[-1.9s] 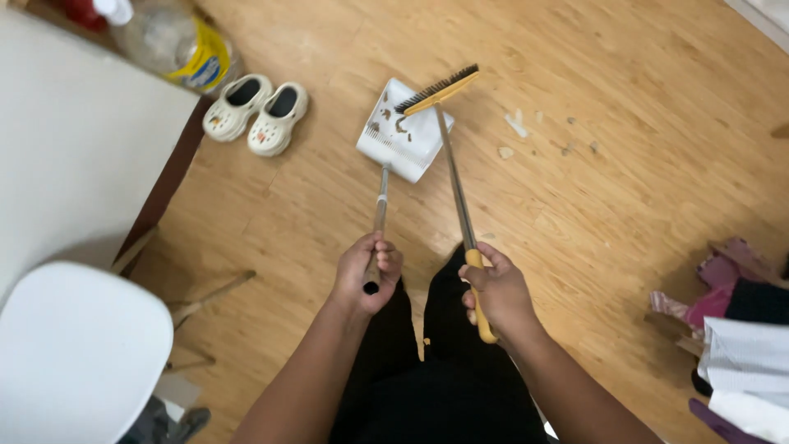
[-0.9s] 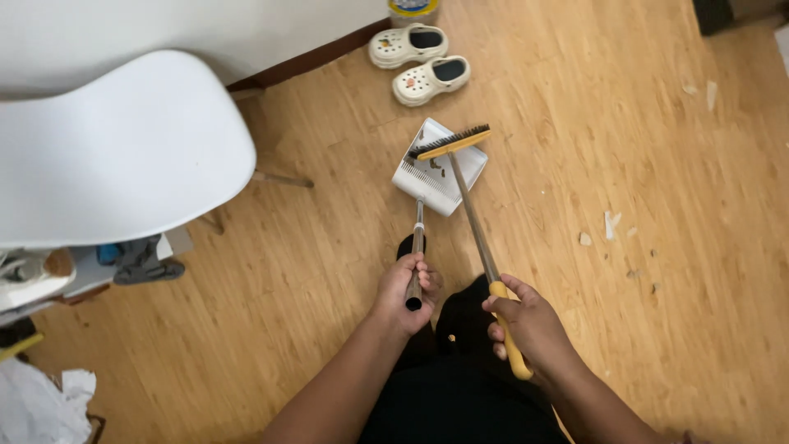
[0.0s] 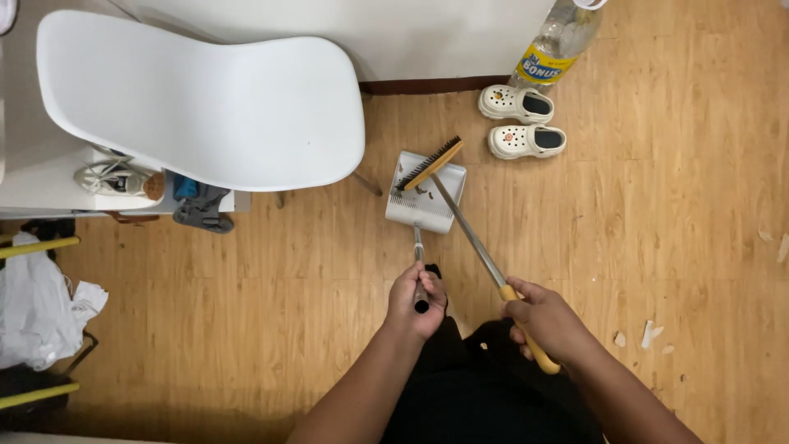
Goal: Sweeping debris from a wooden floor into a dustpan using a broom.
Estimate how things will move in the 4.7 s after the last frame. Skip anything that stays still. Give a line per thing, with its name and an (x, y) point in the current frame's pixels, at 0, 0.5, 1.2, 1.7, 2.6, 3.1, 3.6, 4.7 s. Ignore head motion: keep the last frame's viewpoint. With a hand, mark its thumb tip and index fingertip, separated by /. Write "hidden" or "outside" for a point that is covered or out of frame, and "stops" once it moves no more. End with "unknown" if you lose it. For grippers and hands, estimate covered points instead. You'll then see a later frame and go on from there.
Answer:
white long-handled dustpan: (424, 200) (405, 193) (409, 197) (405, 199) (404, 212) (415, 211) (419, 203) (471, 192)
broom with yellow head and grip: (472, 238) (475, 168) (448, 105) (470, 86) (482, 25) (492, 109) (476, 134) (512, 155)
left hand: (420, 260)/(420, 271) (438, 247)/(441, 255) (459, 255)/(464, 265) (468, 264)/(473, 271) (473, 270)/(481, 278) (478, 270)/(483, 276) (473, 263)/(479, 272) (483, 263)/(487, 269)
right hand: (504, 309)/(508, 282) (544, 217)/(535, 190) (550, 128)/(537, 108) (549, 129)/(527, 108) (560, 54)/(552, 48) (571, 141)/(544, 123) (544, 161)/(524, 135) (544, 207)/(542, 195)

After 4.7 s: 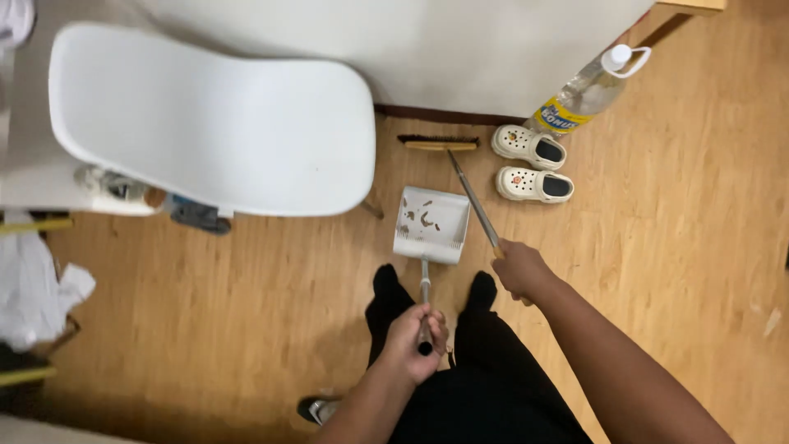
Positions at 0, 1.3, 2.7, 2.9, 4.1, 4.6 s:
white long-handled dustpan: (430, 231) (503, 235) (460, 154) (456, 131) (502, 173) (524, 91)
broom with yellow head and grip: (475, 203) (515, 252) (476, 119) (463, 91) (562, 264) (501, 223)
left hand: (429, 302)/(431, 310) (471, 288)/(469, 295) (409, 219)/(402, 224) (395, 205)/(388, 211) (421, 214)/(413, 217) (442, 147)/(434, 150)
right hand: (494, 261)/(496, 247) (525, 326)/(522, 300) (475, 188)/(470, 195) (455, 156)/(453, 163) (535, 326)/(528, 330) (485, 291)/(485, 285)

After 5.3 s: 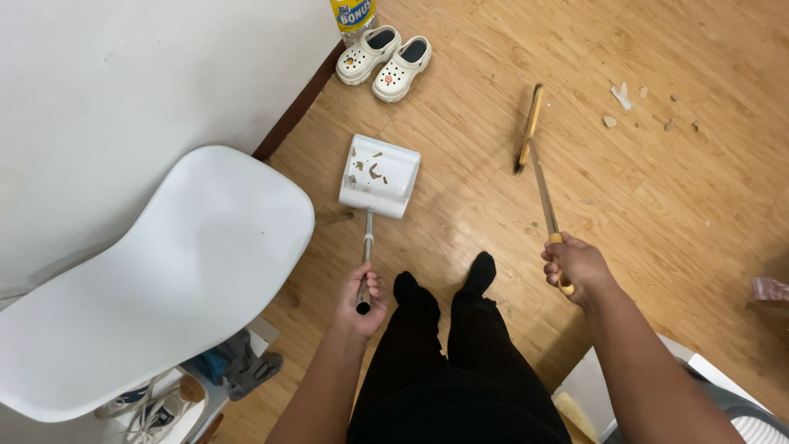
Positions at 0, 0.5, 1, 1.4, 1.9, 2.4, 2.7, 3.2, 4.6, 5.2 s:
white long-handled dustpan: (378, 183) (374, 181) (383, 180) (373, 185) (371, 201) (343, 206) (367, 217) (420, 212) (505, 209) (515, 213)
broom with yellow head and grip: (544, 191) (497, 269) (531, 202) (479, 160) (333, 192) (347, 173) (413, 168) (537, 195) (608, 268) (603, 264)
left hand: (366, 263)/(365, 271) (370, 263)/(369, 273) (369, 267)/(369, 277) (371, 272)/(370, 284) (379, 299)/(378, 311) (367, 298)/(365, 307) (379, 302)/(377, 313) (406, 290)/(404, 301) (480, 313)/(482, 324) (484, 307)/(484, 317)
right hand: (553, 251)/(555, 240) (557, 331)/(554, 315) (536, 255)/(543, 245) (496, 236)/(500, 218) (386, 246)/(387, 227) (396, 200)/(394, 206) (468, 202)/(464, 207) (567, 246)/(566, 252) (640, 355)/(636, 329) (626, 338)/(619, 320)

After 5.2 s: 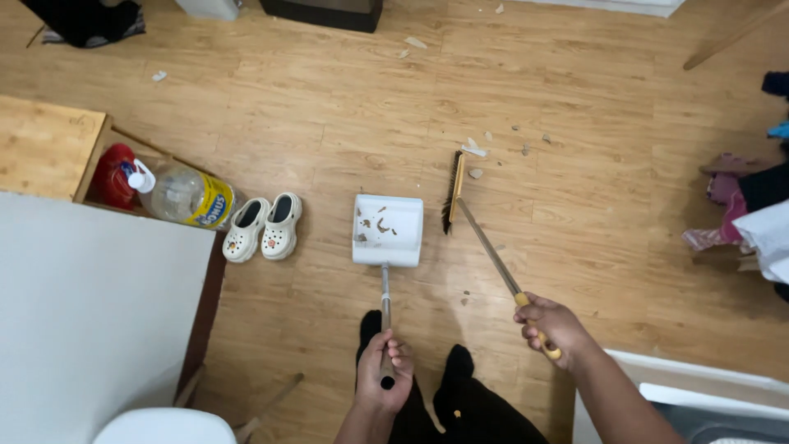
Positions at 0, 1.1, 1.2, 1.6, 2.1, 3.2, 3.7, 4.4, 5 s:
white long-handled dustpan: (387, 234) (453, 257) (461, 266) (485, 267) (475, 258) (477, 294) (510, 332) (491, 317) (487, 274)
broom with yellow head and grip: (489, 249) (535, 331) (537, 348) (567, 437) (504, 382) (564, 363) outside (536, 408) (531, 389)
left hand: (388, 329)/(388, 340) (416, 329)/(409, 338) (421, 336)/(416, 345) (430, 337)/(424, 346) (418, 330)/(412, 338) (418, 358)/(413, 367) (443, 387)/(435, 396) (427, 388)/(421, 398) (420, 340)/(414, 350)
right hand: (524, 312)/(525, 295) (540, 420)/(538, 401) (545, 437)/(544, 416) outside (493, 433)/(494, 438) outside/(550, 436) outside outside (493, 438)/(505, 419)

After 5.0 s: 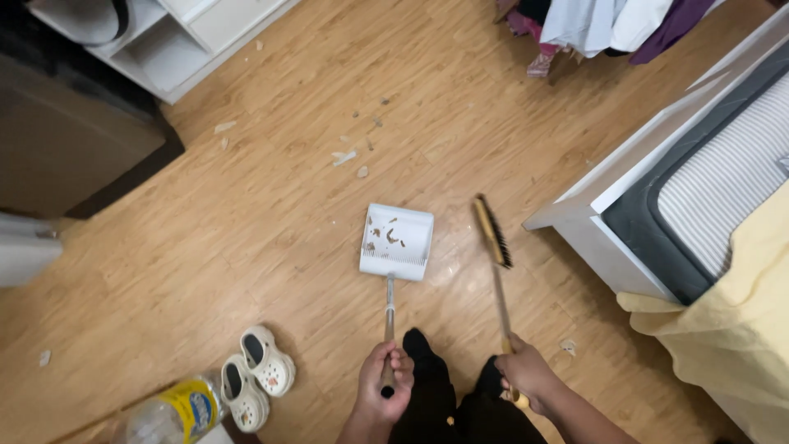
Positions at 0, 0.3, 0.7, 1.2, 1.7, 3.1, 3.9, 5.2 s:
white long-handled dustpan: (396, 248) (390, 244) (400, 223) (414, 189) (452, 130) (455, 47) (392, 23) (608, 41)
broom with yellow head and grip: (501, 300) (459, 230) (517, 215) (477, 138) (618, 96) (567, 150) (489, 32) (716, 54)
left hand: (391, 344)/(391, 357) (390, 333)/(390, 344) (408, 310)/(409, 321) (433, 276)/(436, 282) (460, 223)/(464, 231) (448, 143)/(448, 151) (398, 128)/(400, 137) (578, 96)/(580, 98)
right hand: (501, 363)/(503, 338) (487, 306)/(494, 280) (510, 278)/(513, 267) (514, 186)/(508, 177) (624, 140)/(621, 142) (579, 173)/(574, 176) (509, 94)/(508, 91) (718, 97)/(718, 100)

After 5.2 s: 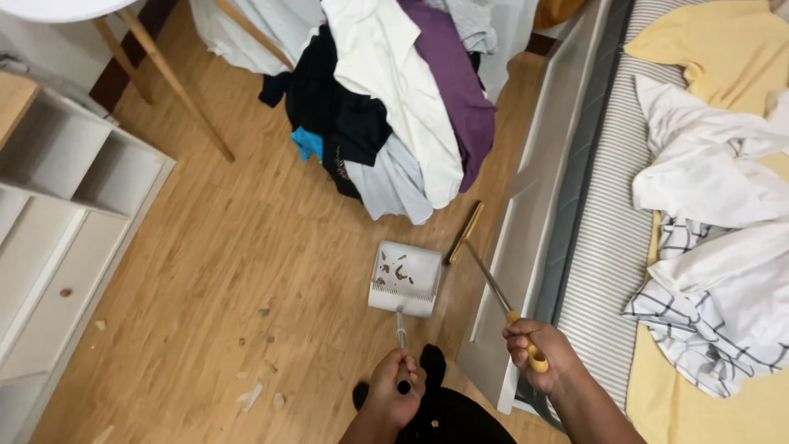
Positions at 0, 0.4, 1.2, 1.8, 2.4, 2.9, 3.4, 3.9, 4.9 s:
white long-handled dustpan: (404, 284) (424, 242) (483, 197) (525, 164) (509, 194) (505, 188) (501, 182) (498, 192) (510, 173)
broom with yellow head and grip: (491, 281) (502, 233) (547, 161) (593, 93) (578, 94) (562, 73) (548, 110) (545, 122) (566, 105)
left hand: (405, 350)/(406, 359) (422, 306)/(421, 314) (452, 257)/(449, 262) (500, 221)/(499, 224) (487, 242)/(489, 246) unknown
right hand: (512, 325)/(512, 330) (513, 289)/(515, 288) (531, 222)/(539, 218) (576, 146)/(591, 145) (559, 151)/(573, 143) (558, 111)/(561, 108) (543, 159)/(549, 154) (537, 165)/(543, 164) (565, 164)/(574, 142)

